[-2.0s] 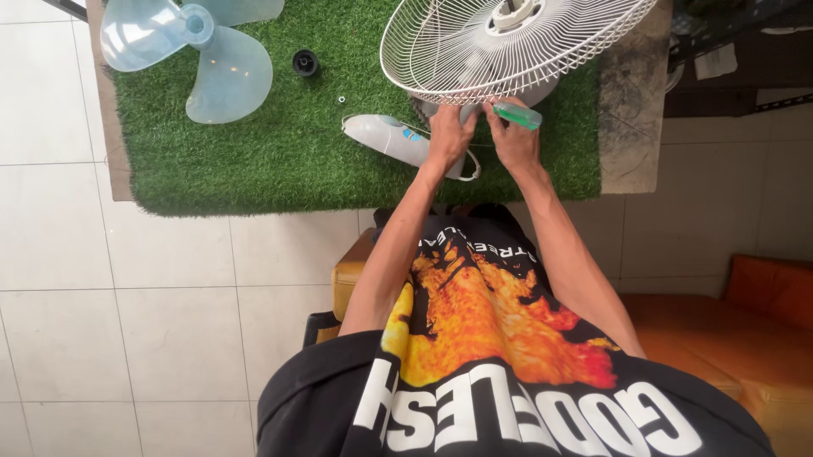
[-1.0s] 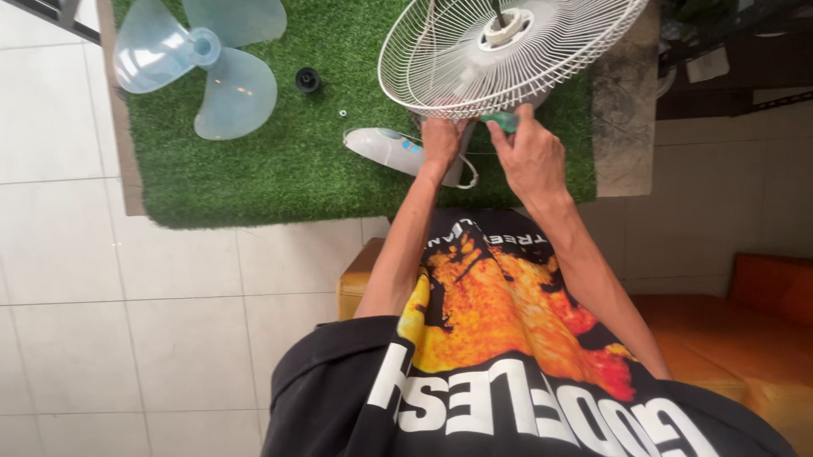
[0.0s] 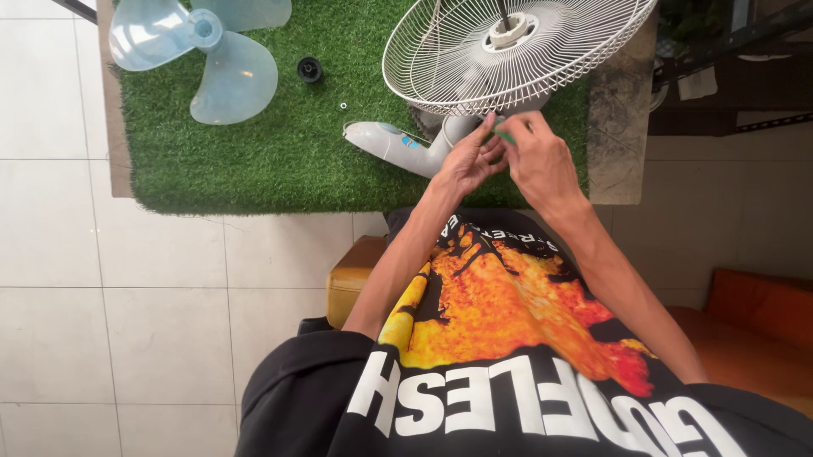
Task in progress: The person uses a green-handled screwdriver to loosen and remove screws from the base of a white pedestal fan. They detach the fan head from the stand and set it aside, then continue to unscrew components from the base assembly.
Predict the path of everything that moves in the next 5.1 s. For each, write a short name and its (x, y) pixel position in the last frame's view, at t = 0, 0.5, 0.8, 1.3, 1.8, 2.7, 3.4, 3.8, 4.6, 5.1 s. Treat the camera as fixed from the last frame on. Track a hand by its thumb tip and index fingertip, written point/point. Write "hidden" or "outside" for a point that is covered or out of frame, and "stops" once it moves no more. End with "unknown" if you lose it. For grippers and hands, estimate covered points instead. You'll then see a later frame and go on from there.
left hand: (487, 120)/(496, 127) (488, 126)/(502, 126) (490, 129)/(505, 126) (481, 125)/(500, 127) (481, 120)/(499, 121) (490, 132)/(499, 133) (487, 124)/(497, 128) (485, 130)/(502, 133) (492, 131)/(500, 132) (482, 137)/(496, 137)
right hand: (502, 145)/(504, 127) (501, 154)/(503, 134) (503, 141)/(521, 130) (504, 147)/(509, 129) (496, 145)/(504, 132) (502, 142)/(520, 138) (500, 152)/(509, 127) (498, 148)/(514, 137) (495, 157)/(513, 129) (491, 160)/(509, 144)

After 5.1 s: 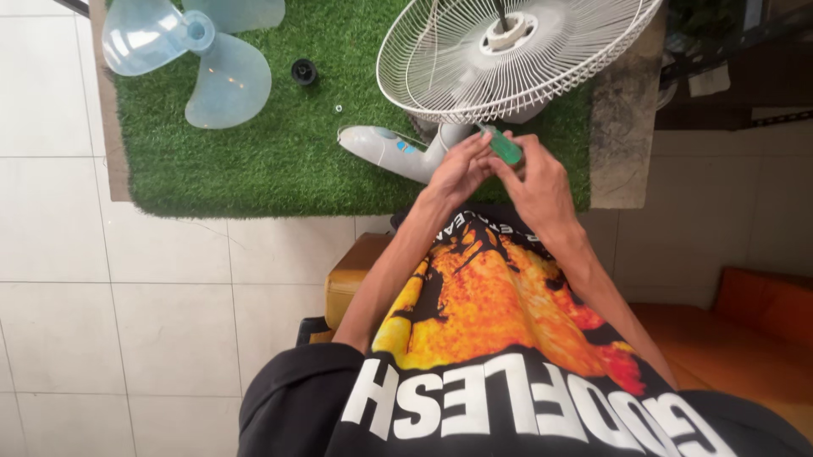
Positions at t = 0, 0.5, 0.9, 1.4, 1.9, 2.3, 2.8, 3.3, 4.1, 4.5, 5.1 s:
green-handled screwdriver: (500, 143) (500, 146) (506, 147) (508, 150) (501, 149) (488, 154) (494, 148) (498, 144) (492, 148) (491, 153) (530, 160)
white fan with wire guard: (469, 81) (469, 81) (469, 81) (469, 81) (469, 81) (469, 81) (469, 81) (469, 81) (469, 81) (469, 81) (450, 99)
left hand: (484, 137)/(498, 137) (484, 137)/(495, 132) (491, 134)/(502, 133) (493, 144)/(502, 137) (483, 139)/(495, 136) (483, 136)/(495, 133) (484, 139)/(494, 138) (488, 132)/(500, 129) (492, 127)/(508, 125) (494, 128)/(495, 134) (455, 146)/(450, 129)
right hand: (493, 163)/(511, 147) (500, 164)/(524, 144) (503, 162)/(525, 135) (507, 157)/(523, 146) (493, 165)/(515, 145) (488, 170)/(492, 143) (489, 167)/(507, 137) (489, 161)/(516, 129) (492, 171)/(497, 139) (494, 169)/(498, 145) (545, 167)/(551, 159)

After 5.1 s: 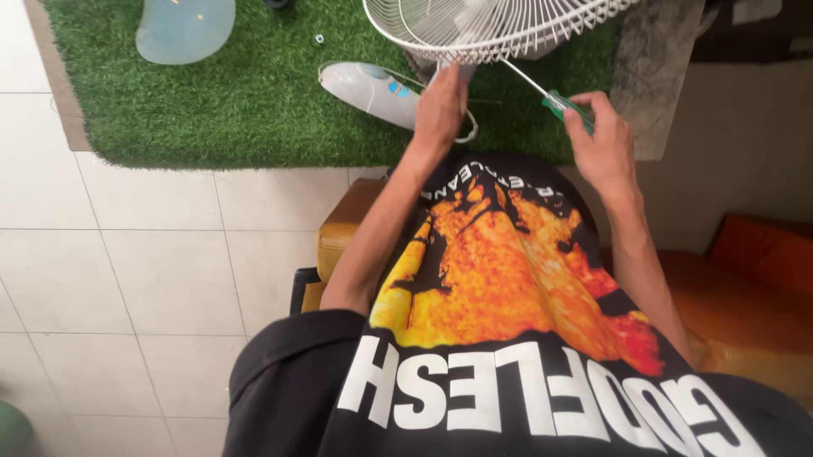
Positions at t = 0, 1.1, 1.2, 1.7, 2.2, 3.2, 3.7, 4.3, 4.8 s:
green-handled screwdriver: (551, 100) (523, 77) (523, 73) (511, 67) (504, 77) (510, 69) (514, 70) stops
white fan with wire guard: (464, 23) (469, 47) (468, 46) (466, 46) (469, 20) stops
left hand: (462, 83)/(457, 62) (464, 67)/(452, 59) (464, 69)/(454, 56) (451, 60)/(448, 47) (490, 57)/(516, 64) (490, 59)/(507, 55) (492, 60)/(511, 54) (490, 69)/(506, 65) (496, 61)/(510, 58)
right hand: (568, 109)/(576, 99) (532, 88)/(542, 69) (532, 85)/(543, 70) (517, 74)/(539, 55) (499, 91)/(513, 66) (500, 92)/(525, 45) (510, 81)/(532, 64) (511, 91)/(532, 49) (514, 89)/(527, 55)

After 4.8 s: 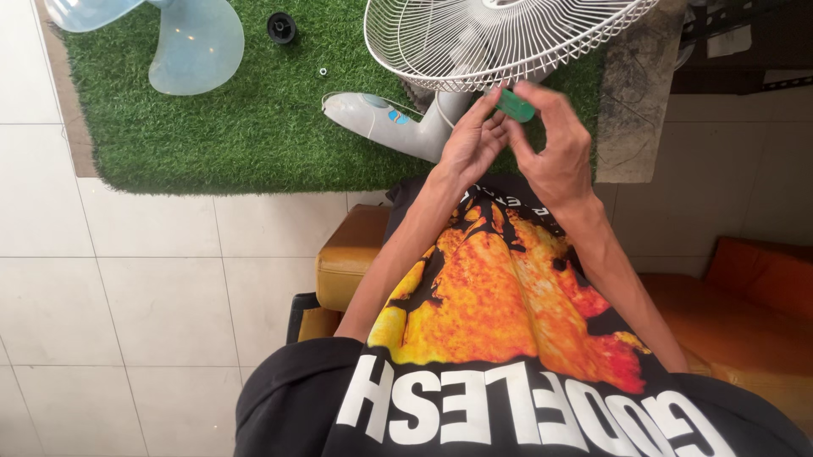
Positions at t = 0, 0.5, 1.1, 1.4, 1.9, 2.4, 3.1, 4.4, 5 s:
green-handled screwdriver: (511, 103) (513, 103) (507, 111) (512, 107) (508, 103) (514, 112) (515, 109) (512, 117) (510, 124)
left hand: (491, 90)/(505, 87) (493, 96)/(505, 90) (491, 96)/(507, 87) (496, 100)/(508, 90) (493, 97)/(510, 90) (504, 91)/(508, 99) (496, 100)/(510, 96) (502, 104)/(513, 101) (497, 109)/(507, 104)
right hand: (508, 120)/(520, 89) (510, 117)/(525, 100) (505, 128)/(512, 99) (512, 123)/(530, 101) (517, 127)/(512, 106) (519, 134)/(530, 101) (520, 126)/(522, 101) (526, 138)/(527, 114) (496, 153)/(525, 112)

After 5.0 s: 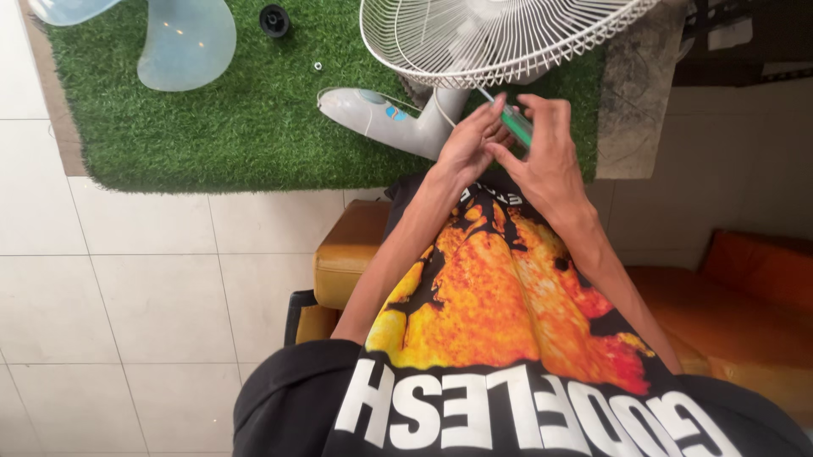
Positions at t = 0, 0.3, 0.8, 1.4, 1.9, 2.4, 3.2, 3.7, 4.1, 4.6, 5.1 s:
green-handled screwdriver: (509, 118) (502, 121) (507, 124) (474, 100) (470, 95) (482, 92) (564, 103) (549, 95) (551, 91) (552, 85) (555, 82)
white fan with wire guard: (464, 47) (464, 47) (464, 47) (468, 44) (475, 42) (485, 36) (494, 32) (499, 47) (503, 45) (501, 33) (500, 27)
left hand: (495, 102)/(505, 96) (491, 113)/(502, 103) (443, 105)/(441, 91) (466, 149)/(431, 78) (465, 149)/(437, 90) (482, 151)/(449, 98) (499, 150)/(456, 88) (497, 146)/(461, 87) (484, 150)/(462, 77) (489, 119)/(467, 74) (490, 114)/(462, 88)
right hand: (494, 148)/(525, 106) (503, 130)/(520, 109) (499, 150)/(515, 126) (482, 112)/(478, 78) (473, 104)/(486, 83) (484, 103)/(498, 68) (528, 107)/(540, 123) (514, 87)/(526, 101) (518, 84)/(528, 99) (515, 78)/(527, 94) (514, 80)/(527, 92)

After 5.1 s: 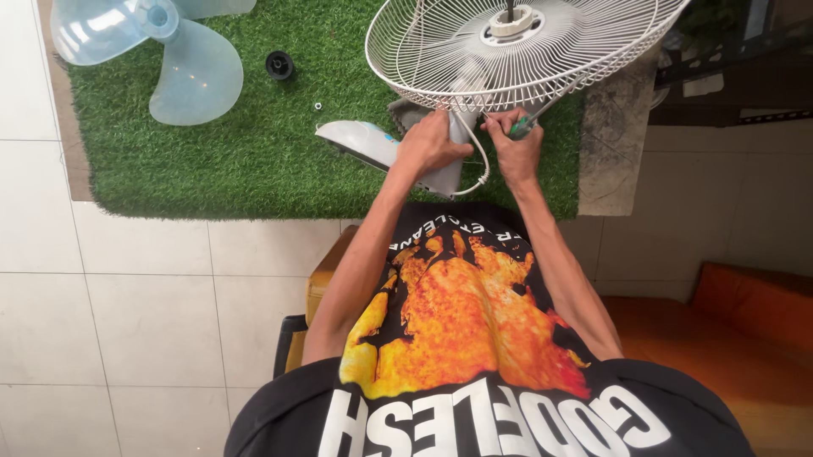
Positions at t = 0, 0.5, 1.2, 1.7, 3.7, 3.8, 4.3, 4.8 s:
green-handled screwdriver: (528, 122) (552, 105) (555, 102) (574, 126) outside outside outside outside
white fan with wire guard: (473, 74) (488, 66) (495, 71) (496, 70) (423, 36) (423, 35) (451, 17) (429, 28)
left hand: (469, 150)/(443, 125) (479, 135)/(470, 117) (485, 124)/(478, 112) (485, 124)/(480, 112) (464, 76)/(410, 29) (455, 69)/(410, 19) (458, 95)/(424, 45) (441, 107)/(406, 42)
right hand: (490, 120)/(502, 131) (511, 98)/(523, 114) (520, 89)/(532, 109) (551, 119)/(542, 123) outside outside outside (529, 2)/(563, 3)

